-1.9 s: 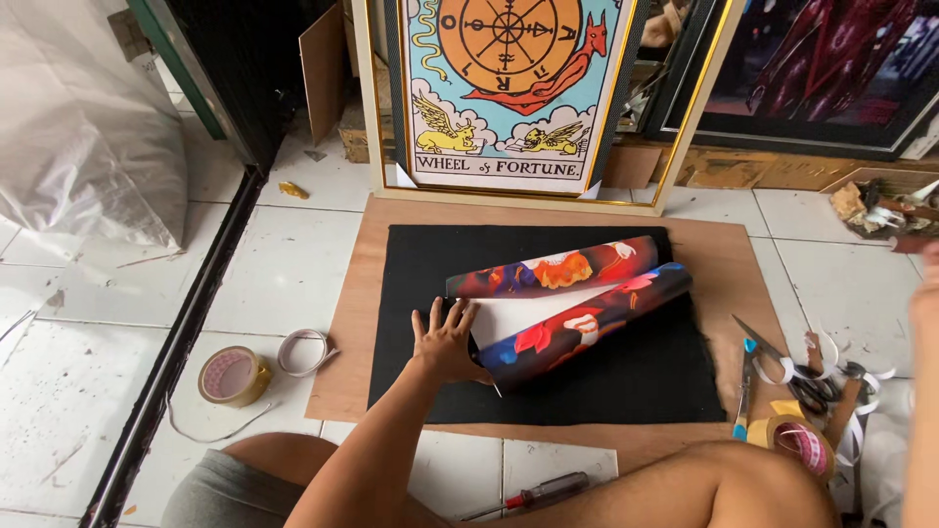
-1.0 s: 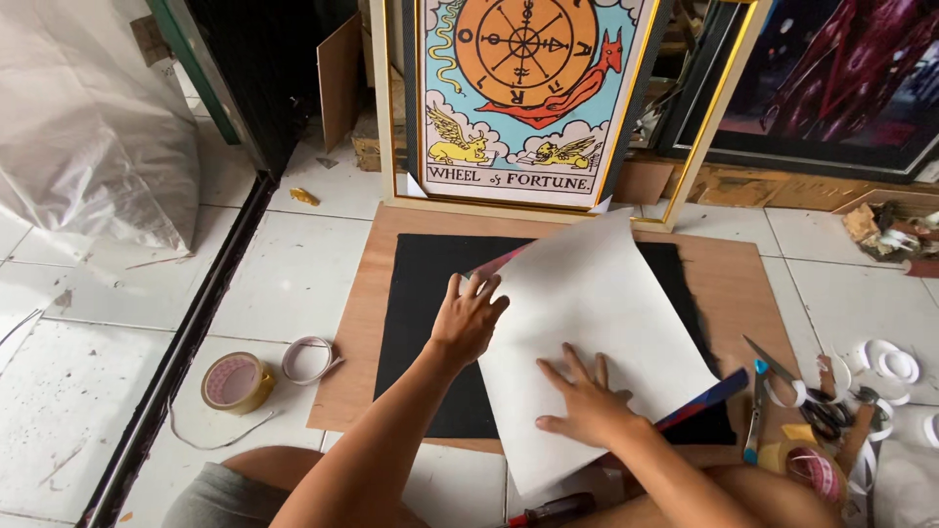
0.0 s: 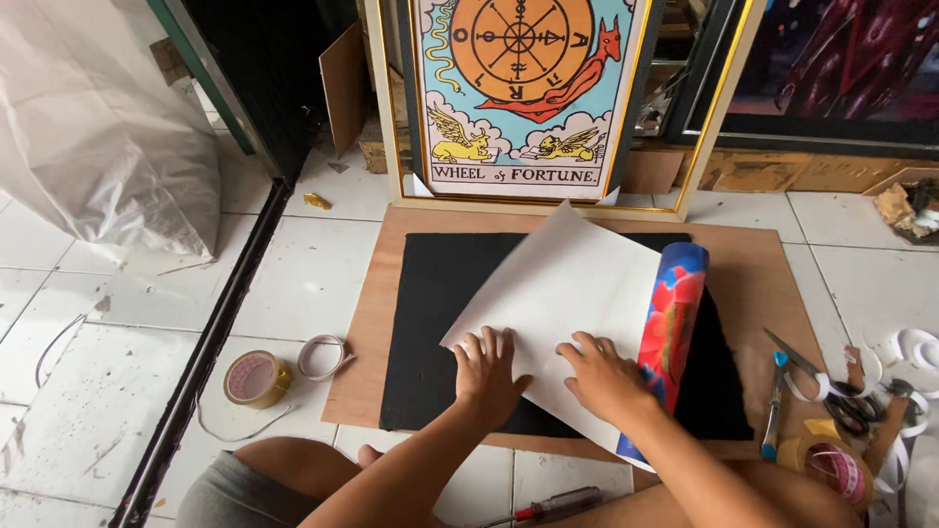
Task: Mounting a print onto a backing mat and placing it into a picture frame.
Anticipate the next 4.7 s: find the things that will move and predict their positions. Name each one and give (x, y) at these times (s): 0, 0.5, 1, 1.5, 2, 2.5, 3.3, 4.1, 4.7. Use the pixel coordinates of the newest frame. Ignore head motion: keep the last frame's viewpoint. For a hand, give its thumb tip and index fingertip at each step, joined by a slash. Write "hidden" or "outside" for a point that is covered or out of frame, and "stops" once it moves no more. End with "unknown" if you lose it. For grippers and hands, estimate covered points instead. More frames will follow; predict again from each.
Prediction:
left hand: (524, 377)/(503, 334) (543, 403)/(527, 332) (543, 419)/(530, 331) (537, 423)/(528, 338) stops
right hand: (568, 382)/(557, 354) (520, 322)/(507, 317) (464, 327)/(469, 318) (462, 325)/(469, 319) (470, 324)/(470, 320) (463, 325)/(469, 322) (463, 324)/(466, 322) (469, 322)/(470, 320) (469, 315)/(471, 312)

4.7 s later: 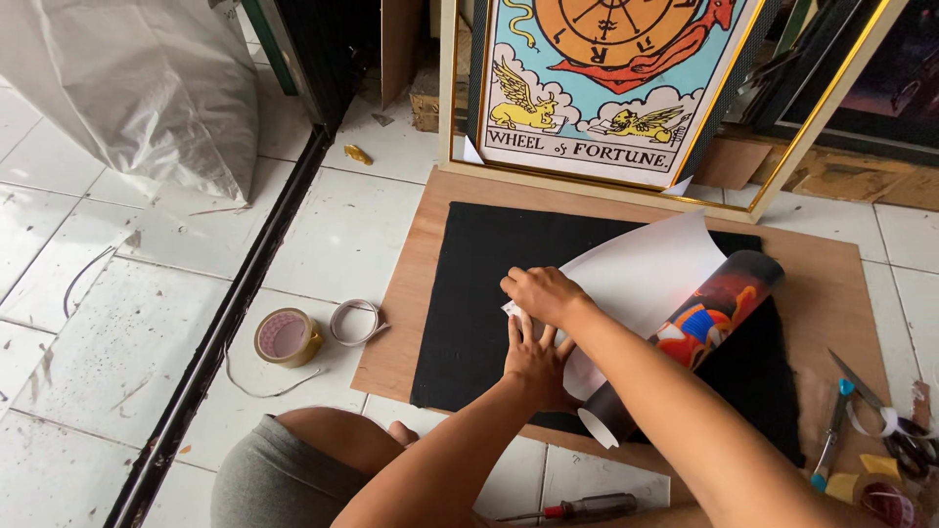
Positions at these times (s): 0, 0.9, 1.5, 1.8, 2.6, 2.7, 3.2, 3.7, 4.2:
left hand: (580, 415)/(579, 331) (580, 414)/(578, 333) (581, 415)/(579, 334) (583, 411)/(580, 331) (581, 410)/(577, 328) (576, 407)/(558, 337) (568, 410)/(540, 349) stops
right hand: (515, 294)/(517, 291) (517, 303)/(519, 297) (520, 300)/(522, 295) (547, 274)/(555, 286) (516, 298)/(526, 296) (518, 297)/(527, 295) (515, 299)/(523, 294) (519, 301)/(523, 296) (528, 293)/(538, 294)

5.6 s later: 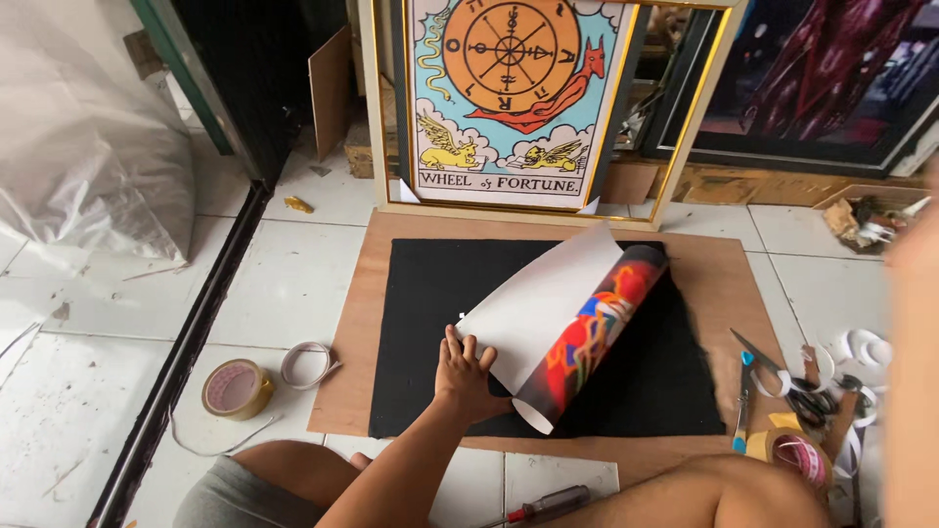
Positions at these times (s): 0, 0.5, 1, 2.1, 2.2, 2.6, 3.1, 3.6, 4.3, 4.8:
colorful Ganesha print with white back: (565, 323) (579, 338) (575, 336) (568, 333) (565, 332) (474, 327) (497, 327) (498, 328) (491, 327) (490, 328)
left hand: (517, 402)/(484, 356) (524, 405)/(488, 354) (525, 410)/(482, 359) (533, 400)/(524, 345) (532, 400)/(522, 345) (538, 407)/(522, 359) (540, 415)/(523, 328) (541, 420)/(522, 323) (539, 417)/(516, 324) (538, 419)/(514, 326)
right hand: (848, 155)/(907, 147) (656, 420)/(590, 374) (554, 407)/(576, 385) (568, 461)/(565, 405) (565, 461)/(559, 403) (585, 409)/(596, 409) (575, 378)/(606, 378) (592, 366)/(601, 378) (594, 350)/(606, 365) (568, 372)/(586, 380)

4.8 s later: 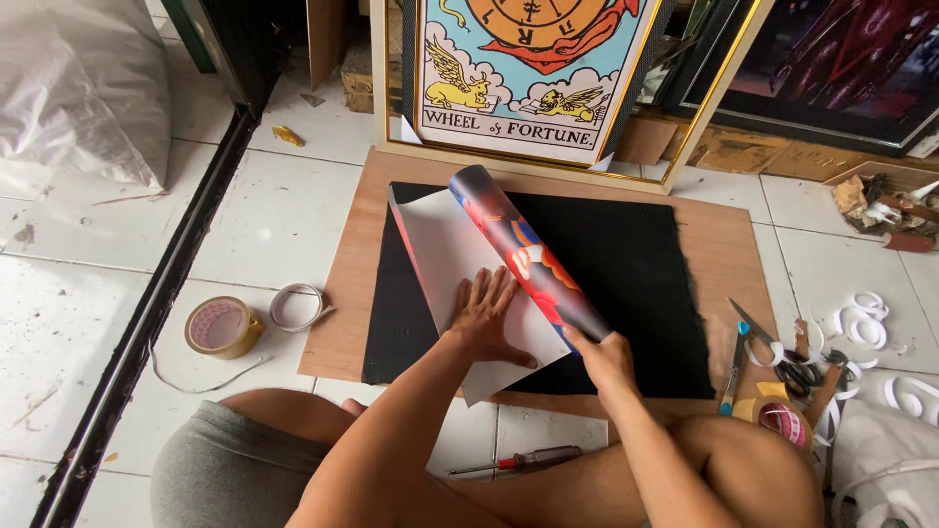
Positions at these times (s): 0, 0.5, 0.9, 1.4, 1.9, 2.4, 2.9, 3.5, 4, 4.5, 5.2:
colorful Ganesha print with white back: (491, 279) (491, 273) (495, 285) (496, 280) (498, 284) (498, 281) (499, 279) (502, 280) (506, 284) (528, 276) (763, 113)
left hand: (537, 370)/(517, 277) (532, 370)/(517, 282) (509, 300)/(488, 252) (512, 305)/(478, 232) (512, 307)/(479, 234) (503, 281)/(481, 233) (493, 271)/(455, 209) (493, 271)/(456, 209) (493, 270)/(453, 209) (496, 229)/(496, 226) outside
right hand: (566, 327)/(582, 336) (616, 294)/(612, 312) (600, 291)/(578, 297) (612, 283)/(588, 278) (617, 280)/(595, 275) (626, 275)/(590, 273) (612, 268)/(590, 253) (623, 263)/(589, 241) (627, 264)/(597, 234) (647, 269)/(625, 239) (652, 328)/(574, 236)

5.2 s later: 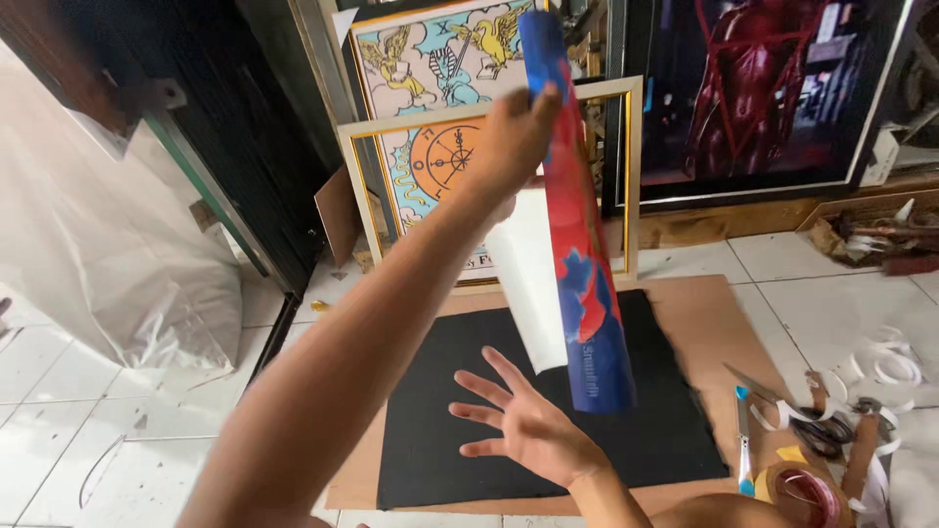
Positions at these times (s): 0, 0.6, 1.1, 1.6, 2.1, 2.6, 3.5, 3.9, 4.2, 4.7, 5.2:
colorful Ganesha print with white back: (565, 235) (574, 333) (541, 420) (534, 413) (534, 413) (533, 415) (550, 411) (551, 415) (551, 404) (546, 415) (547, 416)
left hand: (545, 85)/(560, 108) (306, 205)/(314, 226) (416, 373)/(415, 385) (407, 365)/(405, 371) (418, 366)/(408, 368) (414, 368)/(404, 370) (422, 365)/(418, 370) (421, 372)/(420, 376) (425, 369)/(422, 372) (420, 367)/(417, 373) (429, 369)/(422, 369)
right hand: (523, 407)/(486, 345) (676, 276)/(635, 263) (620, 379)/(643, 366) (642, 372)/(657, 374) (634, 360)/(642, 358) (641, 365)/(659, 354) (660, 355)/(665, 355) (662, 360)/(666, 361) (663, 340)/(668, 340) (654, 357)/(663, 361) (649, 357)/(656, 357)

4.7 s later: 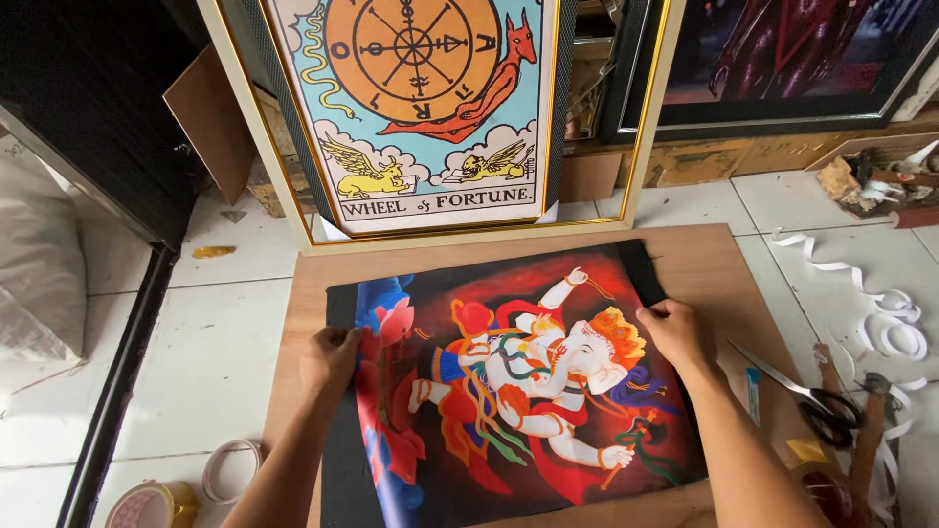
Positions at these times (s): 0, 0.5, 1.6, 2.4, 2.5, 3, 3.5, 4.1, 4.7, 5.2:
colorful Ganesha print with white back: (516, 381) (520, 385) (518, 368) (521, 371) (519, 372) (534, 375) (534, 372) (522, 387) (523, 383) (533, 393)
left hand: (359, 330)/(354, 335) (371, 335)/(361, 331) (378, 411)/(361, 368) (374, 365)/(366, 365) (373, 361)/(366, 362) (406, 343)/(395, 351) (404, 342)/(377, 365) (376, 382)/(364, 395) (389, 378)/(359, 391) (392, 356)/(391, 332)
right hand: (640, 312)/(647, 315) (639, 315)/(643, 312) (662, 389)/(675, 376) (656, 378)/(674, 377) (657, 382)/(675, 377) (659, 382)/(677, 378) (659, 373)/(675, 369) (655, 379)/(669, 384) (651, 382)/(674, 369) (634, 319)/(656, 301)

